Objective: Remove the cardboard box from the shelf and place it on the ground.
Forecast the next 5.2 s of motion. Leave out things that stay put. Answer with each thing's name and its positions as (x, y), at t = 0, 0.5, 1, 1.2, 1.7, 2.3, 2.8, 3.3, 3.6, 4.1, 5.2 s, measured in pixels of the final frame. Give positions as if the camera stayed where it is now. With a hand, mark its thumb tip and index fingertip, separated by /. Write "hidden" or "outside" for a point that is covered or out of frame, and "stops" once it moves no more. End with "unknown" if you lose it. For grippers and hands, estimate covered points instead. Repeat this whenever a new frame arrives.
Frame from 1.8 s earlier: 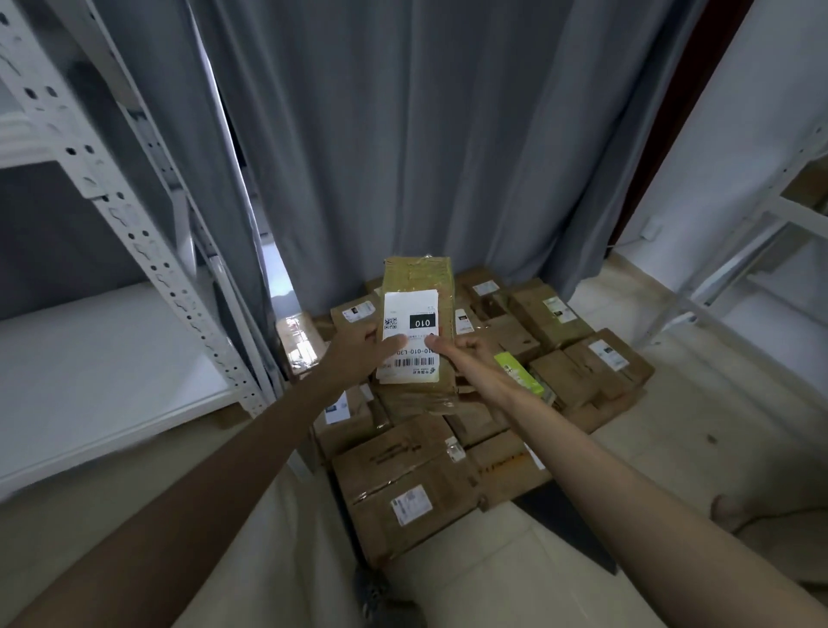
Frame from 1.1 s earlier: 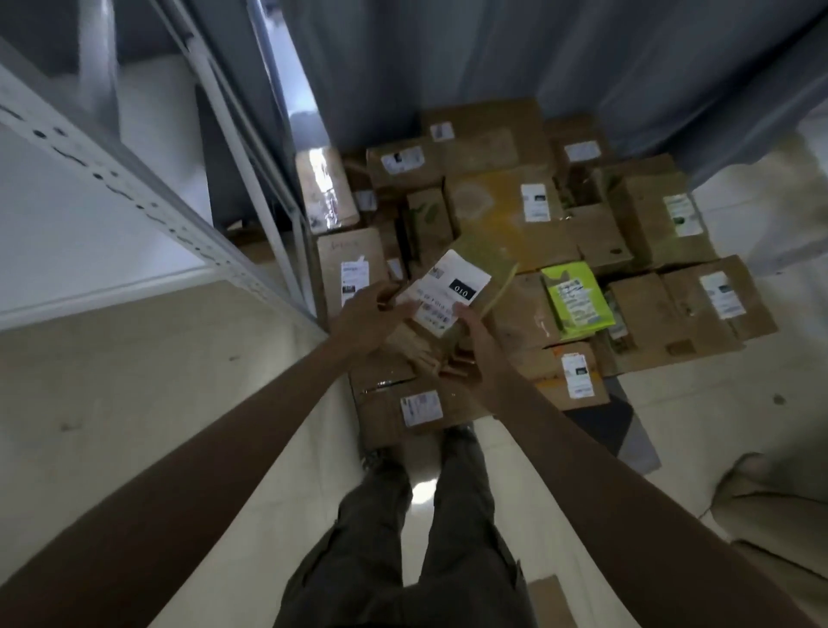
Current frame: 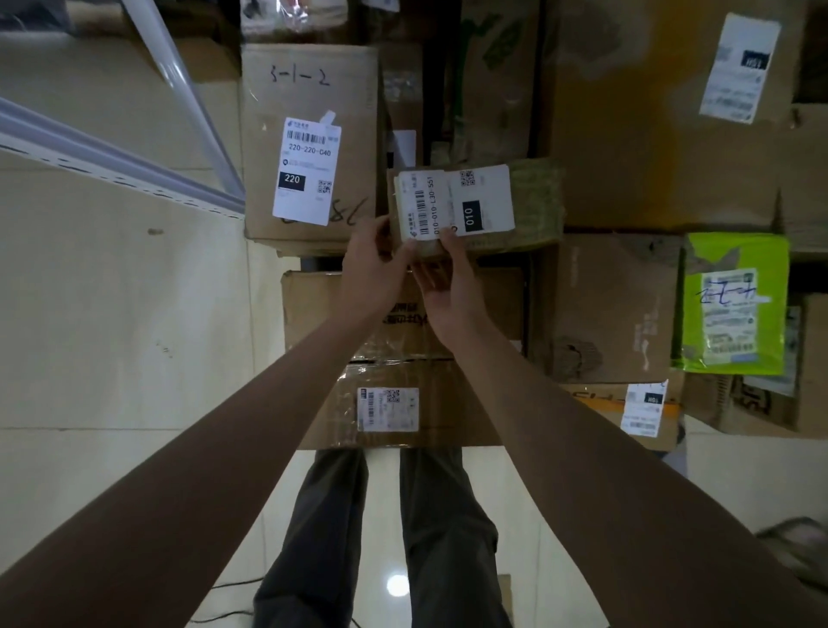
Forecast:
small yellow-taped cardboard box labeled 010: (476, 207) (454, 212) stops
left hand: (416, 240)/(395, 218) (420, 262)/(396, 227) (407, 293)/(385, 267) (367, 318)/(359, 289) unknown
right hand: (436, 240)/(444, 232) (418, 266)/(410, 257) (476, 290)/(476, 274) (467, 265)/(472, 223) unknown

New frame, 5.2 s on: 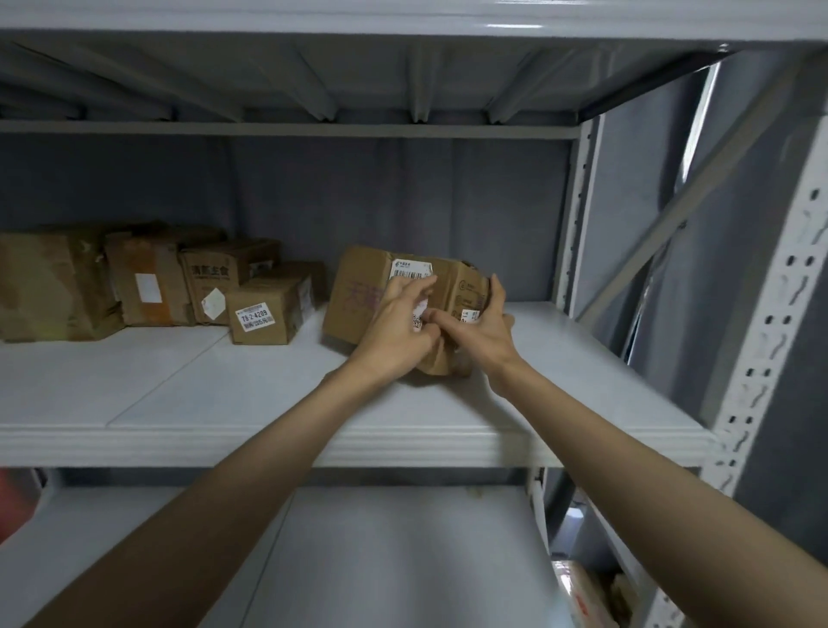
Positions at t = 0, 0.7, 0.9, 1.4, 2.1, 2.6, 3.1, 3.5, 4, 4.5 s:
cardboard box with purple print marked 2-1-3: (404, 308) (491, 347) (542, 377) outside outside outside outside outside outside outside
left hand: (430, 323)/(432, 278) (494, 387)/(390, 327) (558, 434)/(441, 353) outside/(781, 529) unknown
right hand: (425, 314)/(492, 274) (604, 386)/(640, 339) (699, 434)/(734, 412) outside unknown

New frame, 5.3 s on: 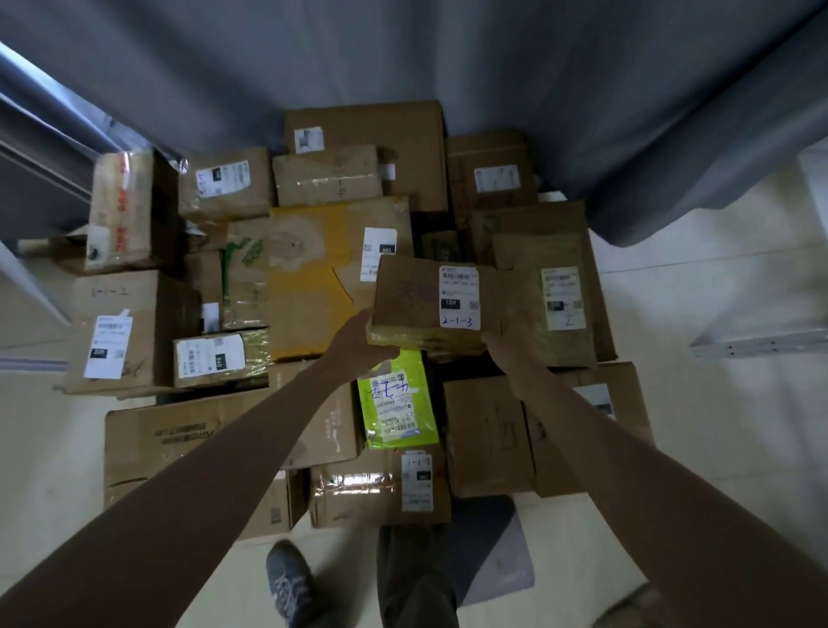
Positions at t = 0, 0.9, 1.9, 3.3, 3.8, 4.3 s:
right hand: (480, 325)/(492, 312) outside unknown

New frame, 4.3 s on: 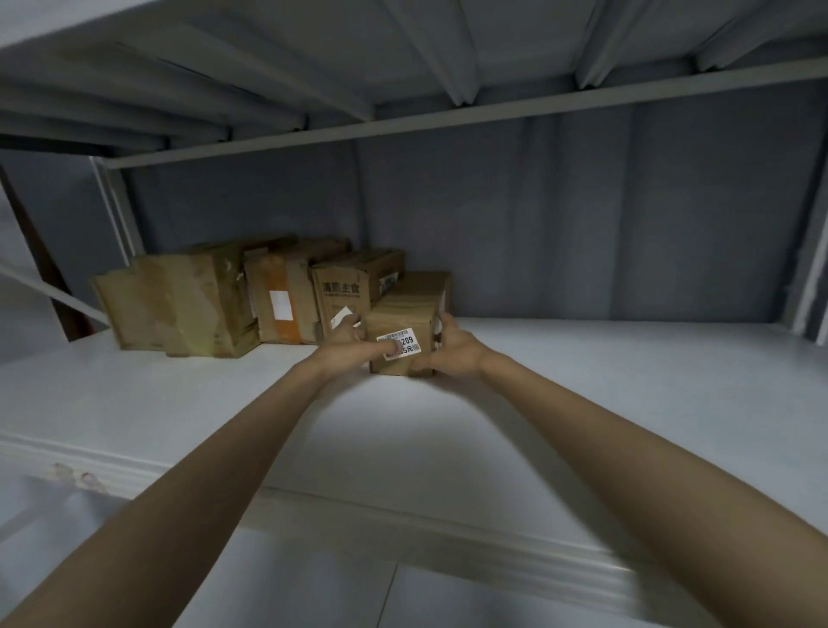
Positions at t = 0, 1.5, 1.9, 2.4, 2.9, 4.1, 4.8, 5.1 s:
long narrow cardboard box with white labels: (408, 324) outside hidden hidden outside outside outside outside
left hand: (404, 348)/(376, 322) outside unknown

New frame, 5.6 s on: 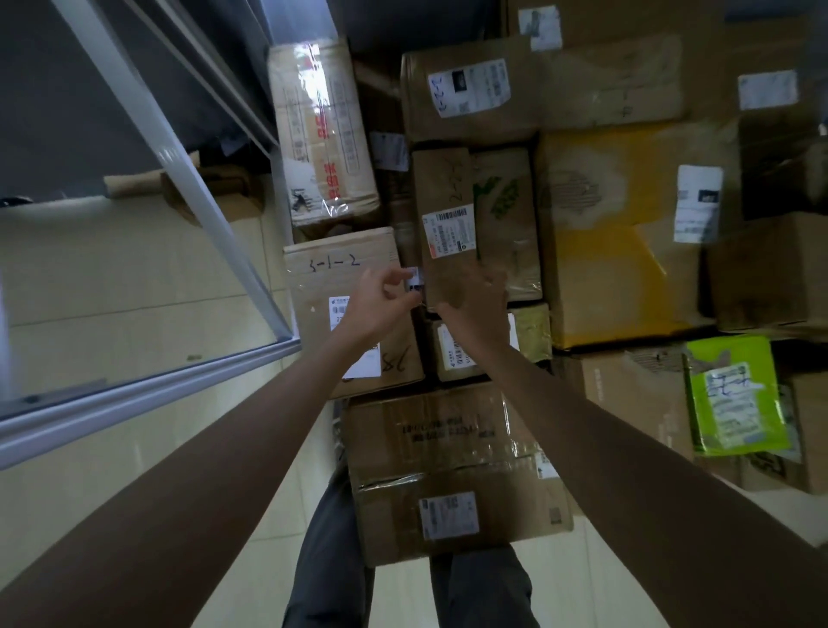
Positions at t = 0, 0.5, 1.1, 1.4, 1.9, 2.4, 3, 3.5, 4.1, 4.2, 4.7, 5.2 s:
long narrow cardboard box with white labels: (446, 223) (450, 239) stops
left hand: (419, 289)/(413, 271) (399, 322)/(394, 282) unknown
right hand: (443, 299)/(464, 261) (399, 355)/(415, 316) unknown

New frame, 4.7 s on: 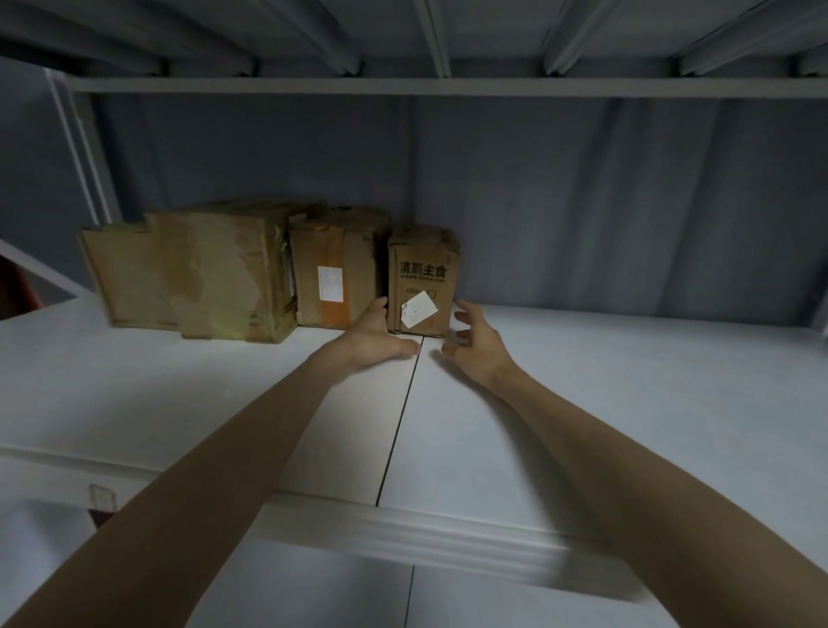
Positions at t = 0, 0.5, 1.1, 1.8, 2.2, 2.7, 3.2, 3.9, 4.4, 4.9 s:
cardboard box with black print marked 11-2-9: (423, 281) (438, 292) (574, 355) outside outside hidden hidden hidden hidden hidden
left hand: (420, 346)/(388, 297) (459, 339)/(398, 298) (625, 408)/(534, 361) outside outside unknown
right hand: (442, 346)/(457, 302) (463, 351)/(470, 319) (685, 405)/(710, 368) outside unknown

